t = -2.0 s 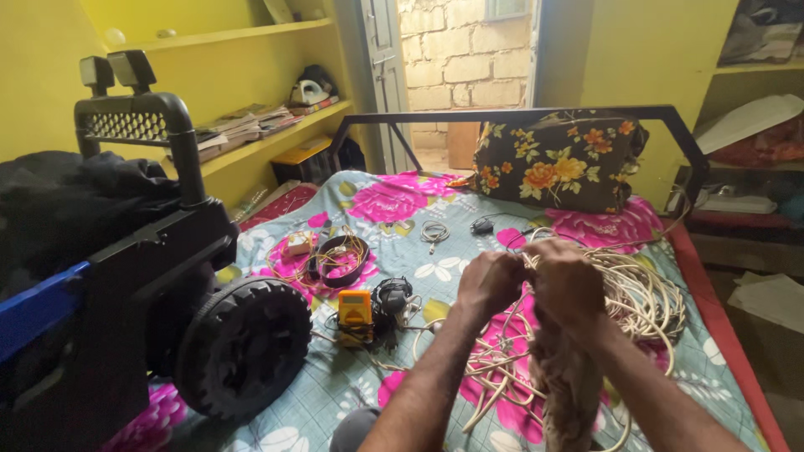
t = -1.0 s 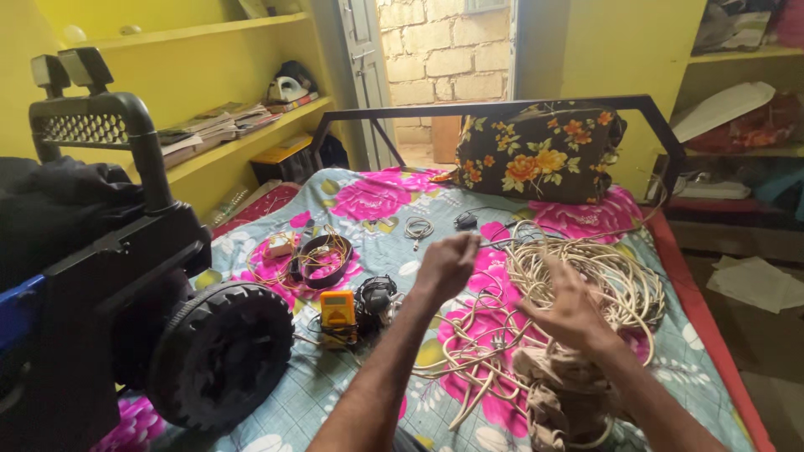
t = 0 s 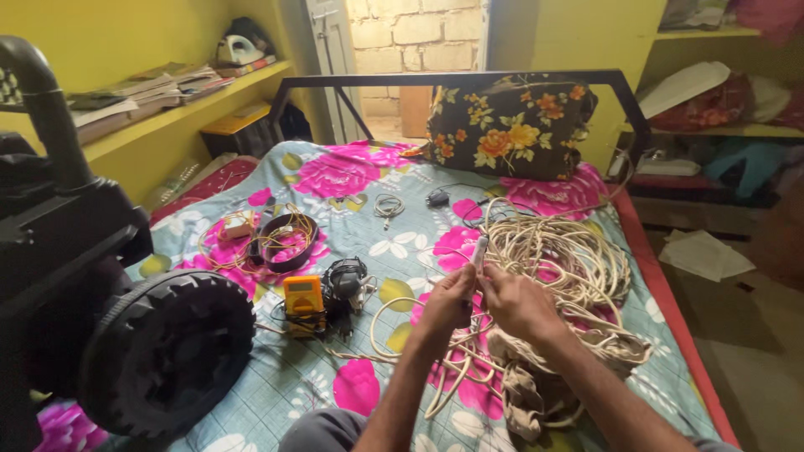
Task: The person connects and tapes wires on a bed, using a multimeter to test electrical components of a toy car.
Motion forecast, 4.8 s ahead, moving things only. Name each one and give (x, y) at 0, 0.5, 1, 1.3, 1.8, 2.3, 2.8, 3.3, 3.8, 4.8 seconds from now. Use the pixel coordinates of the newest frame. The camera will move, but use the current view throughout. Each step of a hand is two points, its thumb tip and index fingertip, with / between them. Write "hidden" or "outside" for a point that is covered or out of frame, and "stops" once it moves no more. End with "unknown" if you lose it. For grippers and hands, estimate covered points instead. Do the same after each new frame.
white-handled soldering iron with cord: (477, 261) (466, 240) (477, 244) (506, 266) (459, 233) (503, 277) (466, 234) (474, 241) (432, 207) (452, 182)
left hand: (467, 267)/(484, 283) (480, 244)/(468, 247) (486, 254)/(483, 235) (504, 269)/(510, 274) (473, 232)/(457, 229) (503, 281)/(496, 283) (481, 233)/(477, 226) (480, 259)/(473, 238) (433, 206)/(446, 217) (466, 182)/(451, 198)
right hand: (487, 280)/(485, 282) (478, 297)/(477, 306) (516, 265)/(520, 273) (534, 231)/(543, 229) (492, 286)/(485, 294) (519, 234)/(517, 236) (502, 276)/(499, 284) (509, 258)/(506, 256) (494, 276)/(494, 271) (490, 249)/(483, 272)

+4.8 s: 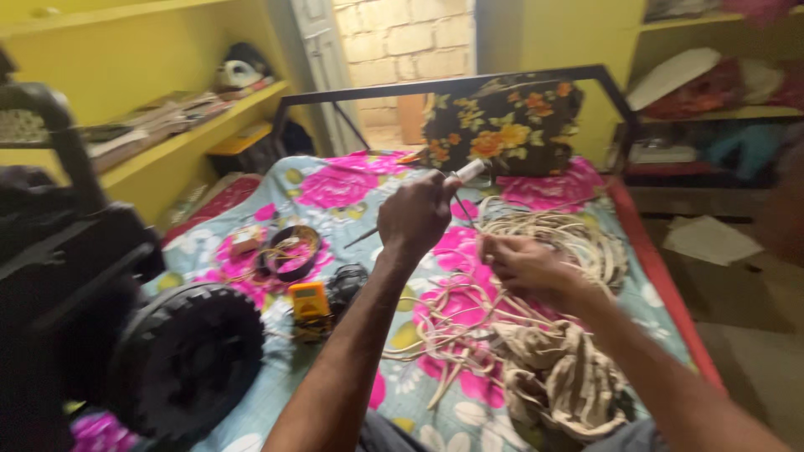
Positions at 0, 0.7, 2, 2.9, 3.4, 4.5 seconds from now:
white-handled soldering iron with cord: (445, 186) (497, 204) (493, 256) (512, 246) (450, 247) (498, 263)
left hand: (456, 184)/(444, 200) (502, 203)/(494, 209) (507, 255)/(493, 261) (510, 241)/(505, 249) (456, 238)/(450, 249) (496, 247)/(491, 264)
right hand: (483, 246)/(479, 268) (507, 239)/(504, 266) (530, 203)/(526, 201) (512, 225)/(516, 241) (493, 233)/(505, 248) (515, 234)/(516, 242)

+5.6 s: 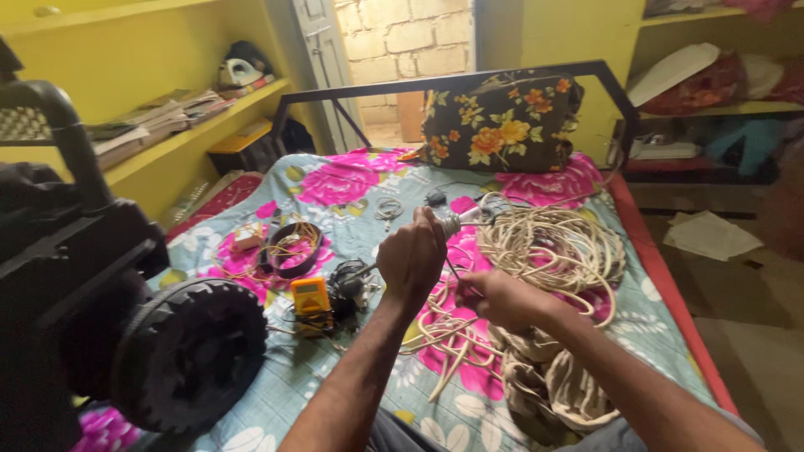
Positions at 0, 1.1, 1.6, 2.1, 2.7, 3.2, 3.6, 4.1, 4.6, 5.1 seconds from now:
white-handled soldering iron with cord: (440, 229) (407, 255) (350, 269) (336, 281) (340, 280) (336, 277) (341, 298) stops
black power adapter: (349, 281) (349, 281) (349, 281) (349, 281) (349, 281) (349, 281) (349, 281) (359, 266) (350, 270) (390, 255)
thin white cable: hidden hidden hidden hidden hidden hidden hidden (391, 257) (419, 225) (450, 259)
left hand: (431, 215)/(429, 234) (404, 246)/(395, 249) (347, 277)/(344, 273) (334, 280)/(325, 279) (346, 292)/(335, 288) (354, 281)/(343, 279) (396, 271)/(388, 263) (409, 272)/(372, 258) (390, 282)/(370, 260) (433, 273)/(427, 246)
right hand: (467, 296)/(460, 294) (409, 256)/(412, 286) (362, 281)/(363, 281) (348, 285)/(354, 278) (355, 301)/(355, 294) (359, 301)/(361, 294) (410, 274)/(417, 258) (404, 256)/(400, 256) (453, 214)/(457, 215) (537, 277)/(533, 255)

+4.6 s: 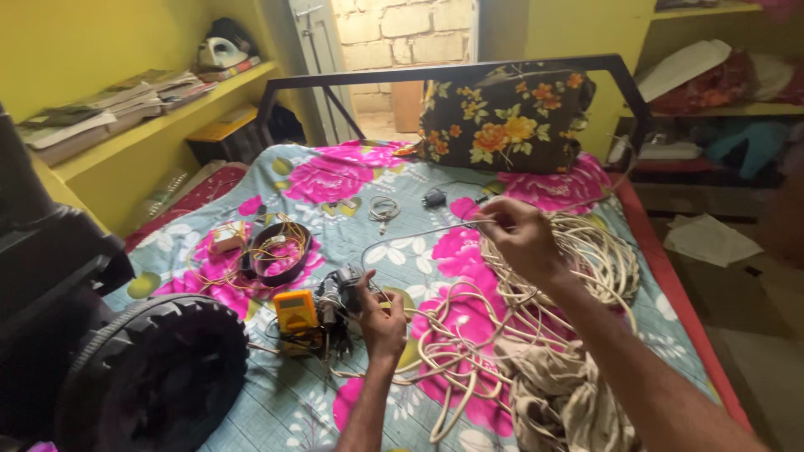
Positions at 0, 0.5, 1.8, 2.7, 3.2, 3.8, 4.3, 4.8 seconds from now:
beige cloth rag: (553, 392) (553, 392) (538, 360) (546, 337) (531, 340) (530, 342) (529, 356) (534, 353)
black power adapter: (353, 293) (429, 302) stops
thin white cable: (433, 231) (470, 271) (494, 289) (513, 297) (504, 300) (500, 294) (515, 307) (511, 305)
left hand: (397, 296)/(373, 269) (450, 288)/(442, 256) (494, 278)/(502, 269) (535, 318)/(526, 310) (507, 302)/(501, 303) (494, 289)/(497, 292) (512, 306)/(511, 311) (514, 305)/(514, 306)
right hand: (479, 221)/(482, 221) (569, 290)/(565, 265) (501, 336)/(506, 306) (540, 299)/(542, 291) (519, 316)/(517, 300) (528, 317)/(513, 300) (519, 322)/(511, 310) (524, 317)/(518, 313)

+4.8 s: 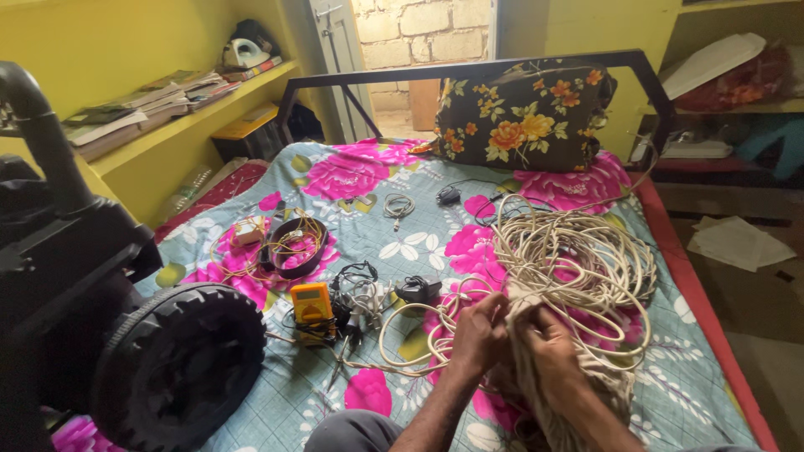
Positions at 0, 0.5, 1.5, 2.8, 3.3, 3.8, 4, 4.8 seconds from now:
beige cloth rag: (530, 352) (533, 355) (531, 347) (548, 344) (534, 345) (536, 348) (551, 345) (538, 346)
thin white cable: (509, 305) (516, 311) (508, 311) (512, 310) (519, 317) (525, 325) (524, 320) (528, 329)
left hand: (511, 305)/(511, 306) (512, 313)/(511, 314) (508, 314)/(503, 321) (510, 303)/(505, 315) (517, 318)/(505, 337) (529, 328)/(512, 342) (520, 331)/(510, 350) (532, 331)/(521, 343)
right hand: (521, 317)/(515, 313) (537, 309)/(528, 308) (547, 308)/(539, 309) (571, 298)/(561, 299) (542, 308)/(532, 310) (548, 302)/(540, 306) (568, 300)/(558, 300) (541, 306)/(531, 306)

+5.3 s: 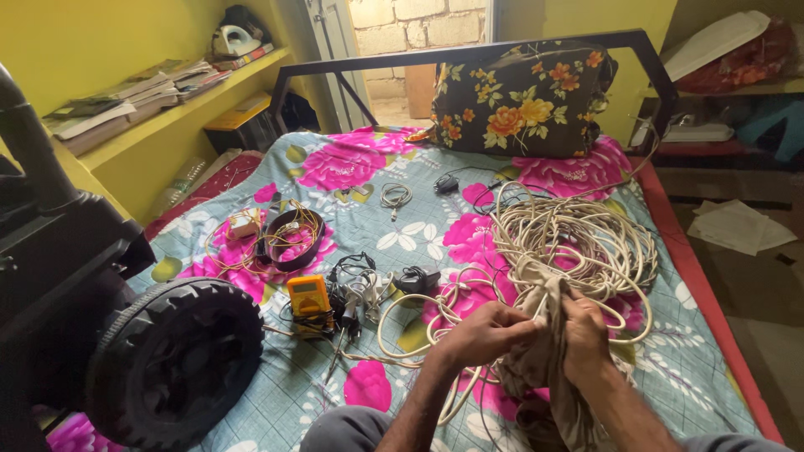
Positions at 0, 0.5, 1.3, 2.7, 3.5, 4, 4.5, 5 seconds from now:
beige cloth rag: (544, 336) (530, 330) (543, 326) (541, 329) (527, 339) (541, 338) (530, 336) (529, 329)
thin white cable: (535, 318) (522, 299) (523, 332) (522, 316) (515, 313) (508, 338) (510, 316) (506, 308)
left hand: (537, 326)/(521, 350) (524, 301)/(522, 324) (520, 335)/(519, 353) (519, 318)/(522, 323) (520, 316)/(519, 328) (511, 343)/(505, 357) (512, 322)/(514, 330) (504, 319)/(502, 324)
right hand: (557, 288)/(544, 284) (534, 290)/(523, 295) (551, 280)/(538, 287) (556, 282)/(544, 281) (530, 294)/(519, 297) (548, 284)/(535, 284) (531, 290)/(520, 292) (537, 289)/(526, 292)

